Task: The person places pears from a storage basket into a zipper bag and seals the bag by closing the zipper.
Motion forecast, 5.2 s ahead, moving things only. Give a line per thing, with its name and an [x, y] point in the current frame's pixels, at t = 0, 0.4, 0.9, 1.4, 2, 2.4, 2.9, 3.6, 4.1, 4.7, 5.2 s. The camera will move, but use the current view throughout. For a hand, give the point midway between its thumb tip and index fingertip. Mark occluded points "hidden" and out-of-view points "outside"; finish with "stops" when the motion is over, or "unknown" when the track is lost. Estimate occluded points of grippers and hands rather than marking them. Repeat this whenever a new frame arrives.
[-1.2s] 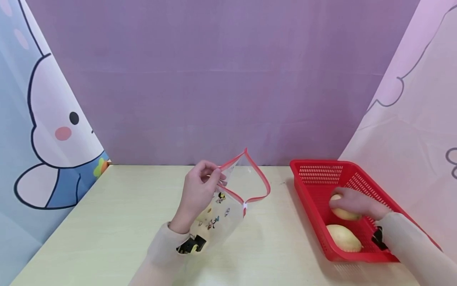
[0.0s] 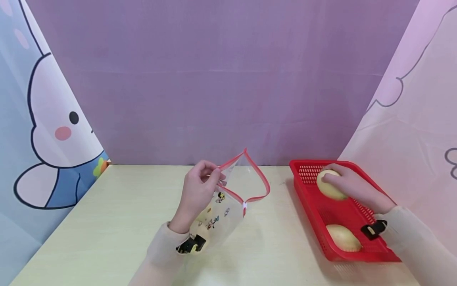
pale yellow pear: [332, 185] [326, 181] [313, 177] [300, 173] [286, 169] [276, 167] [265, 168] [253, 173] [219, 222] stops
left hand: [219, 171] [219, 171] [219, 171] [219, 171] [219, 171] [219, 171] [218, 171] [216, 169] [208, 166] [212, 167] [213, 168]
right hand: [319, 177] [314, 174] [302, 171] [289, 166] [276, 161] [266, 159] [254, 158] [241, 162] [248, 162] [262, 170] [283, 170]

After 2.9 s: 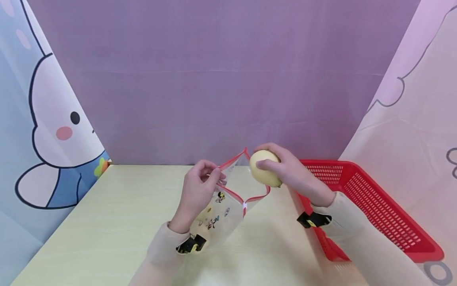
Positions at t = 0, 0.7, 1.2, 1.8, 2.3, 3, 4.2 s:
pale yellow pear: [266, 168] [253, 173] [219, 222] stops
left hand: [219, 170] [216, 169] [208, 166] [212, 167] stops
right hand: [254, 158] [241, 162] [248, 162] [263, 170] [283, 170] [314, 178] [328, 202]

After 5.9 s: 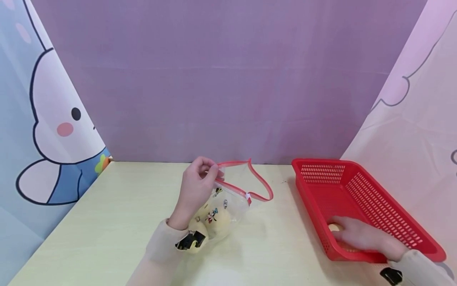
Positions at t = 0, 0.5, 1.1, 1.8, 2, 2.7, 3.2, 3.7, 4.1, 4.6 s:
pale yellow pear: [347, 234] [350, 230] [352, 212] [336, 191] [331, 186] [312, 170] [298, 164] [281, 162] [268, 166] [257, 172]

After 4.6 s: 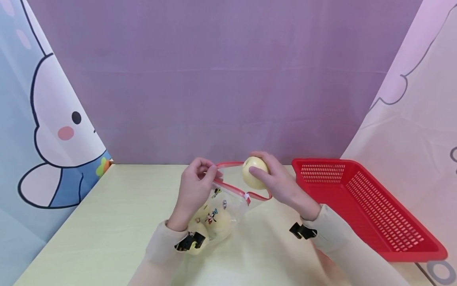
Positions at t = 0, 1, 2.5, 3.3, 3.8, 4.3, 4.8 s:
clear cartoon zipper bag with red seal: [223, 205] [218, 203] [217, 202] [229, 200] [231, 198] [231, 188] [231, 192]
left hand: [214, 168] [208, 165] [206, 163] [192, 155] [194, 154] [183, 149] [181, 154]
right hand: [248, 163] [242, 168] [240, 189] [252, 169] [259, 164] [274, 155] [274, 156]

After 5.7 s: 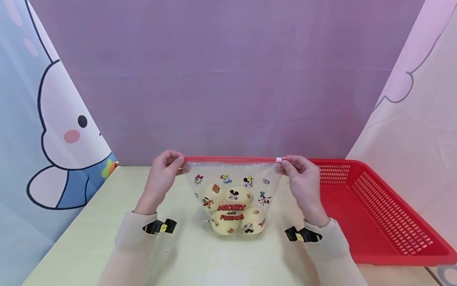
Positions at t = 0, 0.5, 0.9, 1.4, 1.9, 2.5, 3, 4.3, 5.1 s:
clear cartoon zipper bag with red seal: [233, 196] [235, 196] [245, 203] [246, 203] [247, 203] [247, 203] [245, 202] [239, 200] [239, 200]
left hand: [183, 158] [196, 152] [238, 154] [269, 166] [273, 167] [272, 168] [258, 168] [243, 166] [245, 169]

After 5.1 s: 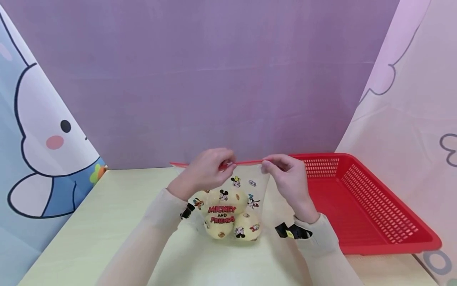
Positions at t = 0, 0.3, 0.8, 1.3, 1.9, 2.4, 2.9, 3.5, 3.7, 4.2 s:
left hand: [232, 168] [224, 167] [220, 169] [210, 168] [203, 169] [197, 168] [190, 169] [183, 168] [181, 168] [175, 169]
right hand: [262, 162] [263, 161] [264, 161] [265, 161] [268, 158] stops

